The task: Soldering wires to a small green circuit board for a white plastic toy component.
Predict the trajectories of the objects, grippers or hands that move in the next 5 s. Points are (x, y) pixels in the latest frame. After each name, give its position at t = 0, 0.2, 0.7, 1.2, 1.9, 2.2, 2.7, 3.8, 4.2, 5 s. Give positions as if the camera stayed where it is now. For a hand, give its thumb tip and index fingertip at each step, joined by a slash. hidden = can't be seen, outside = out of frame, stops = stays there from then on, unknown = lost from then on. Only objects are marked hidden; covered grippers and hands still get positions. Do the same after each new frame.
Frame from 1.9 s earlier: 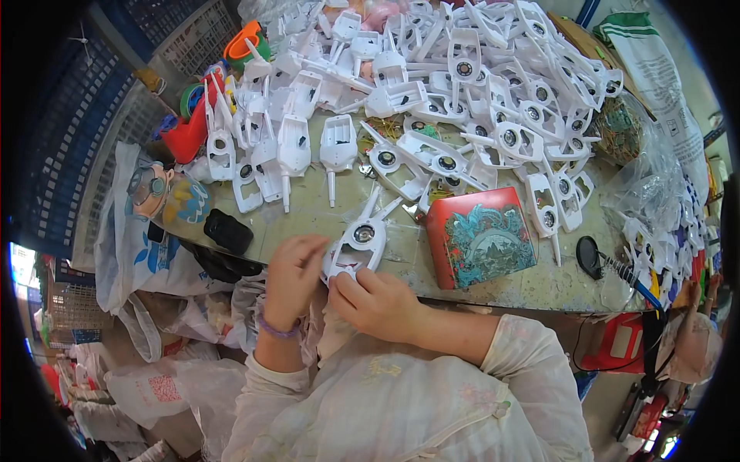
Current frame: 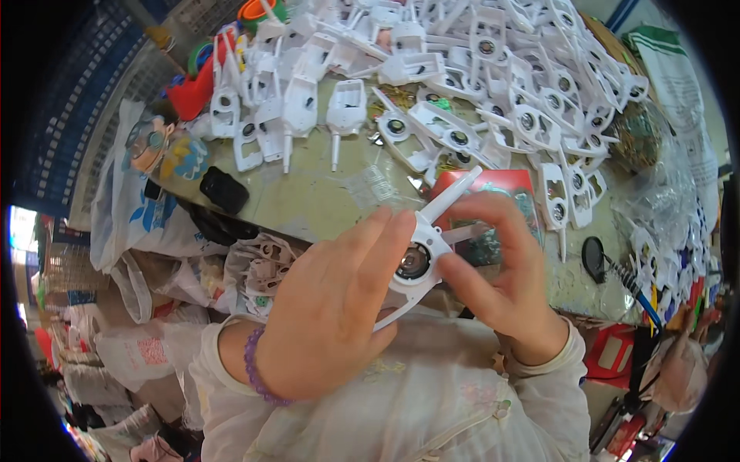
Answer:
white toy casing assembly with speaker: (407, 266) (419, 260) (429, 256) (431, 252) (435, 251) (436, 249) (441, 242) (227, 299) (246, 294) hidden
left hand: (379, 313)/(405, 212) (388, 295)/(430, 222) (402, 297)/(453, 227) (399, 301)/(451, 211) (405, 298)/(460, 213) (407, 292)/(464, 219) (410, 290)/(468, 211) (224, 323)/(221, 280) (260, 301)/(232, 293) (385, 180)/(401, 162)
right hand: (447, 260)/(461, 220) (434, 259)/(451, 222) (434, 257)/(453, 232) (433, 251)/(453, 228) (440, 256)/(455, 228) (439, 259)/(452, 230) (444, 247)/(458, 224) (565, 234)/(566, 229) (531, 234)/(537, 227) (536, 247)/(543, 243)

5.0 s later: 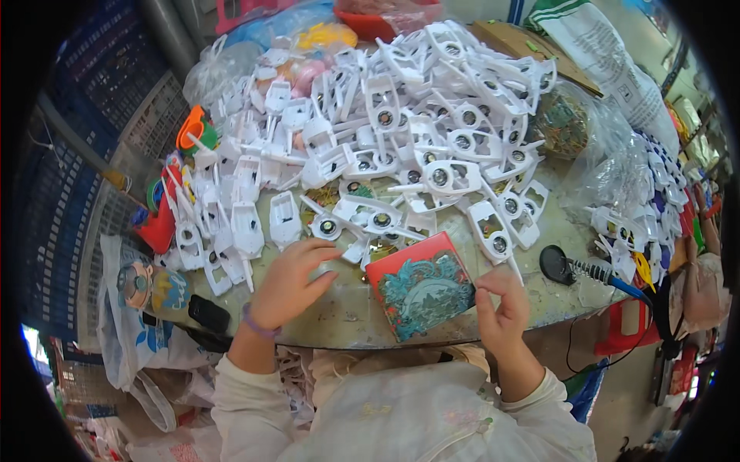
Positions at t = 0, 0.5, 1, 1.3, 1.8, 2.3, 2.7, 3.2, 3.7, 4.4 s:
white front shell with speaker: (336, 234) (324, 240) (276, 242) (307, 285) (339, 261) stops
white front shell with speaker and yellow wires: (515, 158) (515, 158) (515, 158) (515, 158) (515, 158) (515, 158) (515, 158) (505, 148) (506, 146) (523, 147)
white front shell with speaker and green board: (369, 215) (369, 215) (369, 215) (369, 215) (359, 208) (386, 199) (395, 200) (375, 191) (369, 193) (368, 191)
left hand: (327, 279)/(335, 260) (305, 262)/(309, 252) (261, 273)/(253, 250) (314, 320)/(310, 313) (330, 294)/(333, 283) (328, 271)/(335, 257) (375, 219)/(394, 192) (370, 206)/(368, 191) (390, 229)/(389, 190) (421, 198)/(415, 161)
right hand: (478, 290)/(482, 284) (489, 289)/(493, 284) (457, 288)/(462, 278) (444, 288)/(447, 278) (374, 230)/(374, 208) (407, 264)/(407, 248) (520, 183)/(516, 175) (510, 177)/(499, 171) (517, 170)/(515, 166) (507, 126)/(508, 121)

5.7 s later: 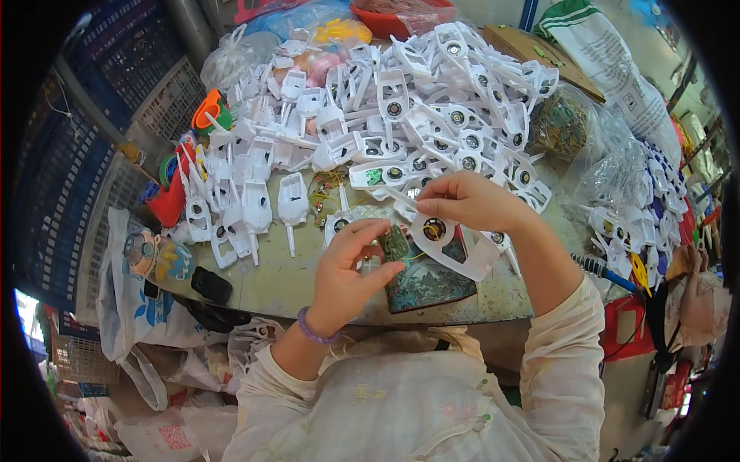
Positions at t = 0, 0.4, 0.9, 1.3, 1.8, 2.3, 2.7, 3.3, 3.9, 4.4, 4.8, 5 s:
white front shell with speaker and yellow wires: (451, 240) (418, 234) (443, 231) stops
small green circuit board: (395, 244) (411, 263) (428, 284) (425, 284) (423, 286) (424, 281) stops
white back shell with antenna: (293, 199) (293, 199) (293, 199) (293, 199) (288, 194) (344, 287) (355, 318) (371, 326) (372, 325) (370, 320) (373, 329) (381, 328)
left hand: (397, 267)/(378, 215) (413, 284)/(386, 226) (284, 245)/(285, 233) (290, 249)/(296, 240) (302, 209)/(285, 196) (318, 299)/(338, 274) (257, 267)/(280, 258) (363, 321)/(364, 306) (365, 313)/(367, 301) (360, 305)/(361, 295) (375, 317)/(375, 307) (381, 322)/(381, 312)
right hand: (419, 210)/(419, 210) (428, 259)/(421, 230) (434, 290)/(437, 272) (436, 290)/(438, 270) (434, 290)/(437, 272) (390, 272)/(389, 236) (370, 326)/(368, 315) (374, 315)/(377, 303) (380, 313)/(381, 300) (383, 318)/(384, 309) (395, 332)/(392, 316) (406, 324)/(403, 309)

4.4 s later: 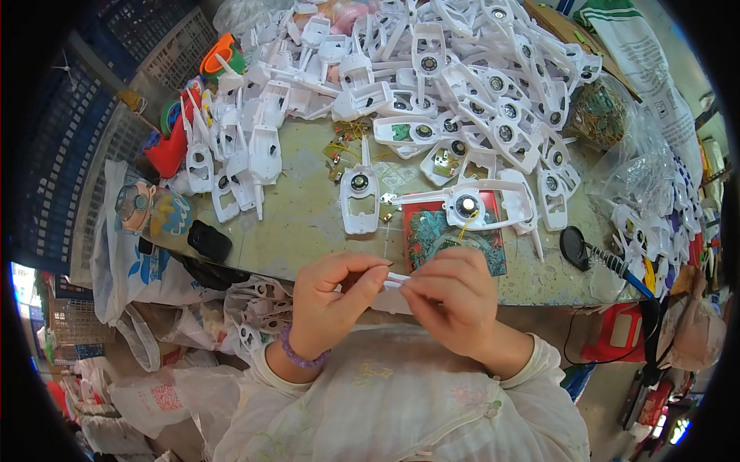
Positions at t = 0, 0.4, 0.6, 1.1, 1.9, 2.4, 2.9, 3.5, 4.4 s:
white back shell with antenna: (391, 295) (395, 304) (408, 302) (432, 288) (460, 284) (473, 287) (479, 290) (473, 287) (470, 284)
blue and black soldering iron: (629, 276) (629, 276) (629, 276) (629, 276) (629, 276) (629, 276) (629, 276) (626, 337) hidden
left hand: (380, 275)/(382, 263) (396, 290)/(398, 279) (402, 296)/(404, 286) (412, 289)/(415, 279) (425, 278)/(434, 268) (431, 275)/(439, 268) (423, 269)/(434, 265) (428, 273)/(437, 266) (424, 279)/(437, 269)
right hand: (405, 292)/(409, 283) (416, 309)/(418, 292) (428, 300)/(430, 285) (472, 274)/(486, 255) (462, 263)/(461, 232) (465, 262)/(472, 217) (623, 291)/(630, 293) (637, 380)/(637, 370) unknown

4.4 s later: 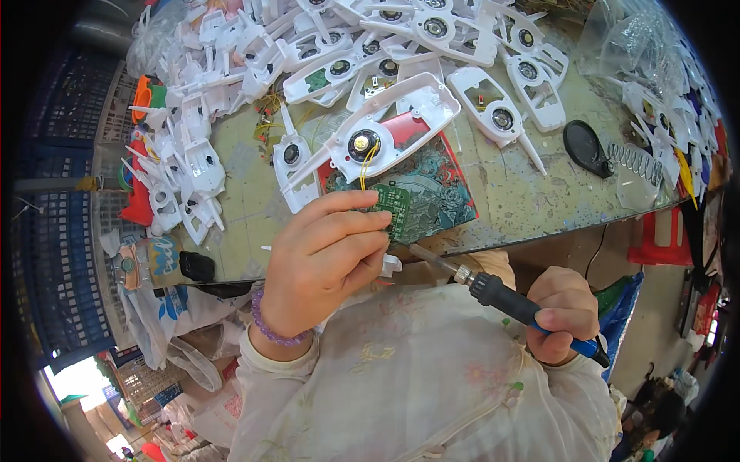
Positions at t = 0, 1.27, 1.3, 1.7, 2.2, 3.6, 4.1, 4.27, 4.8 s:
small green circuit board: (392, 209) (389, 215) (388, 215) (379, 214) (377, 218) (380, 218) (382, 209) stops
white back shell with antenna: (388, 266) (387, 269) (387, 269) (377, 267) (346, 272) (336, 305) (332, 297) stops
left hand: (375, 248)/(377, 236) (375, 251)/(379, 236) (376, 251)/(380, 237) (353, 267)/(358, 255) (383, 293)/(398, 284) (349, 252)/(357, 240) (366, 247)/(378, 231) (365, 250)/(376, 231) (358, 252)/(369, 234)

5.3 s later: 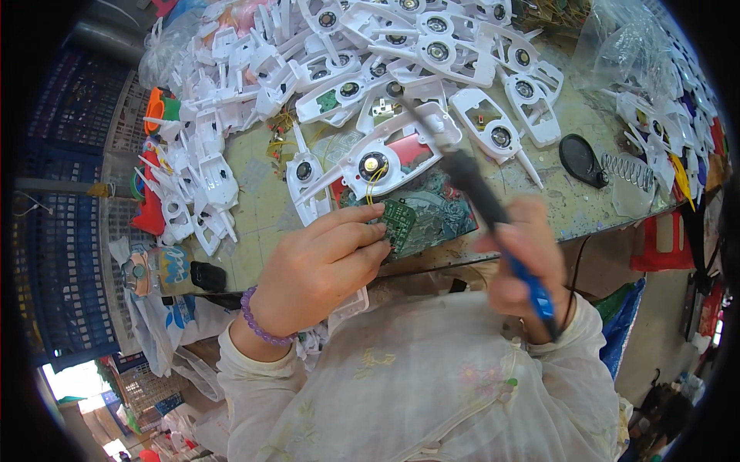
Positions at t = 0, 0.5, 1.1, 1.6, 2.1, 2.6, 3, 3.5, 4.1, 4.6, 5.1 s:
white front shell with speaker and yellow wires: (392, 151) (392, 151) (392, 151) (392, 151) (392, 151) (392, 151) (392, 151) (331, 178) (331, 256) (340, 257) (275, 345)
small green circuit board: (397, 224) hidden hidden hidden (385, 221) (389, 222) (393, 221) (334, 234) hidden hidden hidden
white back shell with antenna: (349, 303) hidden hidden hidden (346, 303) (347, 298) (346, 305) (331, 273) (309, 264) (327, 262) (279, 345)
blue and black soldering iron: (480, 196) (509, 291) (503, 287) (510, 287) (684, 254) (663, 188) (654, 192) stops
right hand: (490, 302)/(486, 229) (580, 333)/(550, 304) (571, 329)/(541, 301) (578, 330)/(548, 300) (706, 296)/(694, 271) (661, 170)/(645, 170) (494, 158)/(504, 129) (357, 163)/(333, 135) (343, 307)/(314, 301) (353, 310)/(328, 292) (374, 328)/(353, 326)

